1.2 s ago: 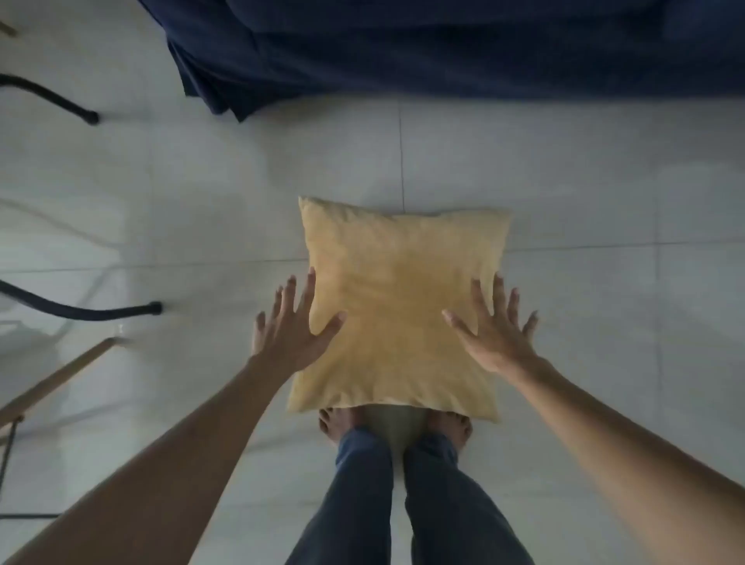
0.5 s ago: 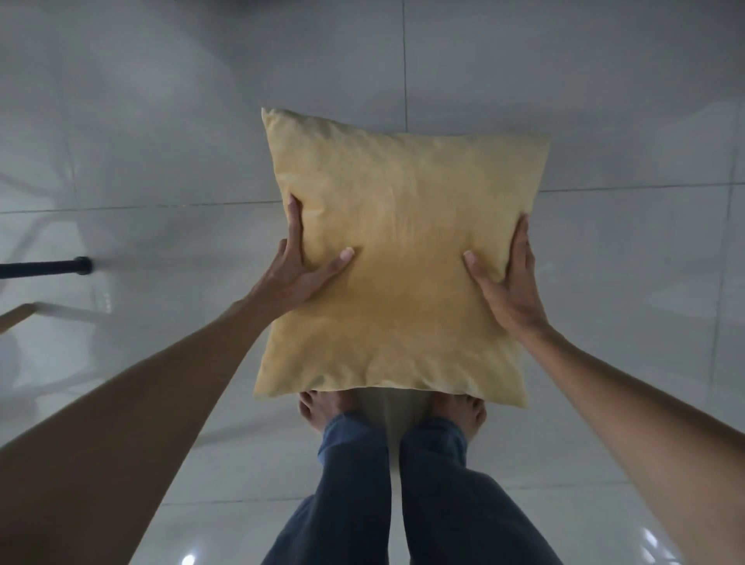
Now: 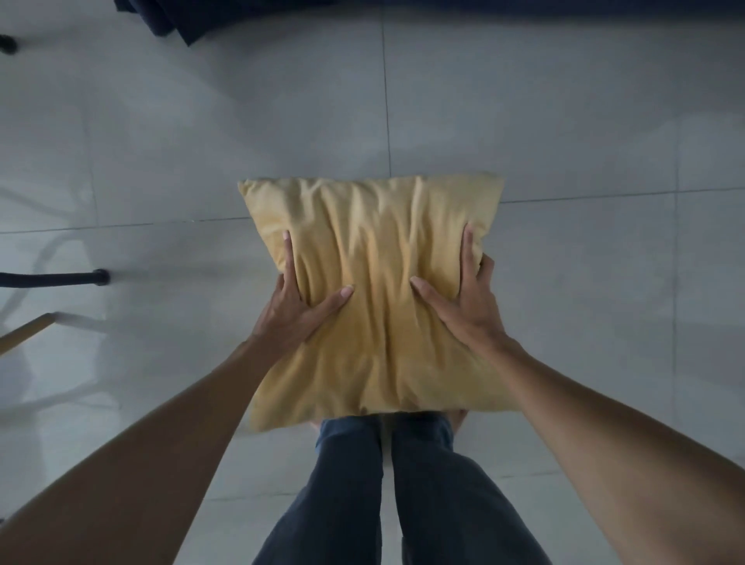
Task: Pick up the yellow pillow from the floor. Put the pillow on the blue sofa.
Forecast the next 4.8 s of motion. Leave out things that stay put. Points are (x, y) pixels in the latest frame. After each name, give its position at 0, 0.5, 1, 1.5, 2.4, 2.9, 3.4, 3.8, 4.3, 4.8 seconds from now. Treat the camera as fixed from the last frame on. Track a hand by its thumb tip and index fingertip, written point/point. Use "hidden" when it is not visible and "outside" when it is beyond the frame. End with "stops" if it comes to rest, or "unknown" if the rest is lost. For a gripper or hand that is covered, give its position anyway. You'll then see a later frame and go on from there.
yellow pillow: (381, 297) (407, 320) hidden hidden hidden hidden hidden hidden hidden hidden
left hand: (354, 289)/(283, 229) (363, 281)/(238, 188) unknown
right hand: (413, 280)/(472, 225) (468, 262)/(563, 172) unknown

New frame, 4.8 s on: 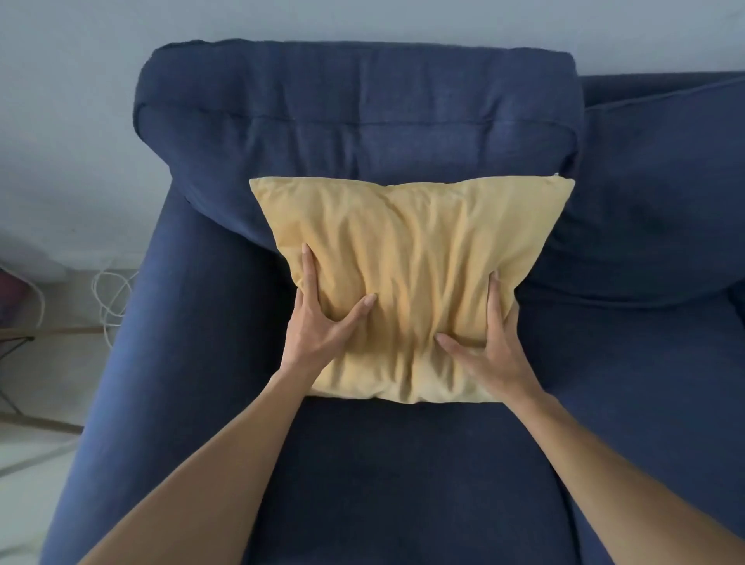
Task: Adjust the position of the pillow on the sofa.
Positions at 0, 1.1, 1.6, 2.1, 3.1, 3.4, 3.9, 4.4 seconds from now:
yellow pillow: (407, 291) (392, 305) stops
left hand: (374, 295)/(302, 242) (338, 253)/(317, 212) (336, 251)/(314, 212) (328, 241)/(309, 205) (335, 292)/(314, 254) (339, 319)/(316, 283) (347, 329)/(328, 288) (334, 345)/(310, 307)
right hand: (434, 335)/(494, 268) (443, 252)/(462, 211) (450, 251)/(467, 211) (466, 234)/(482, 197) (460, 289)/(473, 252) (455, 328)/(474, 290) (443, 334)/(461, 294) (459, 349)/(479, 310)

